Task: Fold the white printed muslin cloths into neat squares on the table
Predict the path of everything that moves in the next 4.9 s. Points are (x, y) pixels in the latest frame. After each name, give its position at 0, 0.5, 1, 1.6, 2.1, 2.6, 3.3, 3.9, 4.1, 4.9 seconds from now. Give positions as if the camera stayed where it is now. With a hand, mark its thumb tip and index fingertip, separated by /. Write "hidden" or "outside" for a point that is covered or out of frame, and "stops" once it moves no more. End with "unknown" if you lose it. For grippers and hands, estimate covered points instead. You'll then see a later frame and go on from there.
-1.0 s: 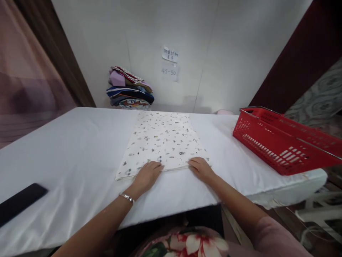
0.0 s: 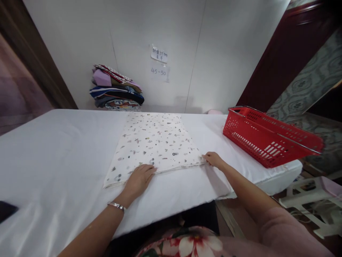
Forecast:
left hand: (153, 174)/(157, 170) (153, 174)/(157, 170) (154, 174)/(157, 170) (153, 174)/(157, 170) (153, 174)/(157, 171) (154, 175)/(158, 171) (165, 170)/(166, 172) (147, 177)/(155, 172) (134, 176)/(145, 171) (166, 182)/(172, 170)
right hand: (202, 156)/(205, 161) (201, 158)/(205, 161) (200, 160)/(205, 163) (202, 161)/(206, 163) (203, 163)/(205, 165) (201, 161)/(200, 160) (193, 165)/(191, 166) (195, 168)/(186, 166) (196, 164)/(188, 162) unknown

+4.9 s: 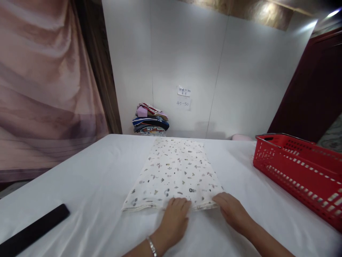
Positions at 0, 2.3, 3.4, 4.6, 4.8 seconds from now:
white printed muslin cloth: (177, 171) (147, 182) (181, 164) (178, 168) (178, 167)

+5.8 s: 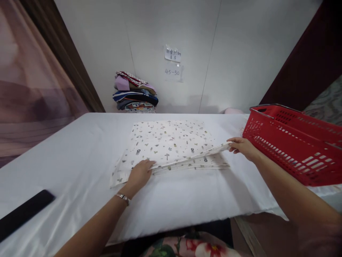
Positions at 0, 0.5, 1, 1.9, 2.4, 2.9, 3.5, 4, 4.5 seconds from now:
white printed muslin cloth: (168, 143) (169, 144) (166, 126) (168, 142) (169, 146) stops
left hand: (149, 169)/(155, 164) (128, 154)/(128, 155) (102, 86)/(108, 98) (114, 167)/(118, 165) (114, 176)/(118, 173) (129, 177)/(137, 168) (125, 178)/(130, 172) (183, 167)/(183, 167) (179, 163)/(183, 163)
right hand: (227, 145)/(227, 142) (218, 136)/(219, 134) (231, 88)/(231, 84) (227, 157)/(223, 154) (228, 163)/(223, 162) (229, 167)/(222, 162) (204, 168)/(200, 166) (197, 164)/(195, 163) (196, 165)/(195, 164)

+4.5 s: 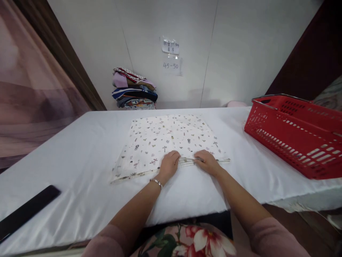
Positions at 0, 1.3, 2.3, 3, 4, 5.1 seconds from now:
left hand: (178, 158)/(181, 158) (184, 161)/(185, 163) (179, 162)/(184, 161) (189, 163)/(191, 164) stops
right hand: (195, 160)/(194, 159) (195, 160)/(190, 159) (196, 159)/(190, 158) (197, 159)/(195, 160) (200, 163)/(196, 162) (227, 156)/(229, 161)

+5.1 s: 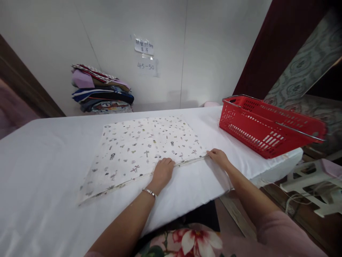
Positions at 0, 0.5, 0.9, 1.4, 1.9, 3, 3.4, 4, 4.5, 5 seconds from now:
right hand: (208, 152)/(209, 156) (201, 159)/(199, 161) (195, 158)/(194, 159) (196, 159)/(193, 159) (193, 160)/(194, 162) (196, 161)/(195, 163) (211, 159)/(206, 158) (211, 149)/(211, 155) (208, 152)/(210, 155) (212, 149)/(213, 152)

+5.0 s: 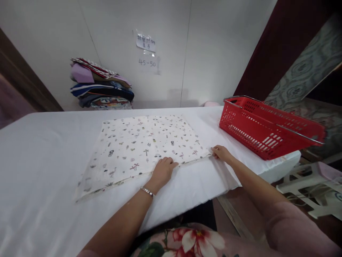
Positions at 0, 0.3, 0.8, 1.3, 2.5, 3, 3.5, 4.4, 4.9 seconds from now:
white printed muslin cloth: (146, 144) (146, 144) (147, 143) (146, 143) (154, 143) (153, 143) (156, 145) (155, 147) (155, 148)
left hand: (172, 166)/(178, 165) (171, 166)/(178, 165) (173, 167)/(178, 165) (174, 166)/(175, 167) (153, 174)/(160, 169) (155, 174)/(160, 172) (151, 176)/(156, 174) (113, 187)/(119, 184) (101, 193)/(108, 188)
right hand: (212, 149)/(212, 152) (207, 151)/(208, 153) (210, 151)/(211, 154) (203, 152)/(200, 150) (176, 168)/(173, 166) (176, 168)/(173, 167) (167, 174)/(162, 173) (148, 180)/(145, 179) (142, 183)/(138, 182)

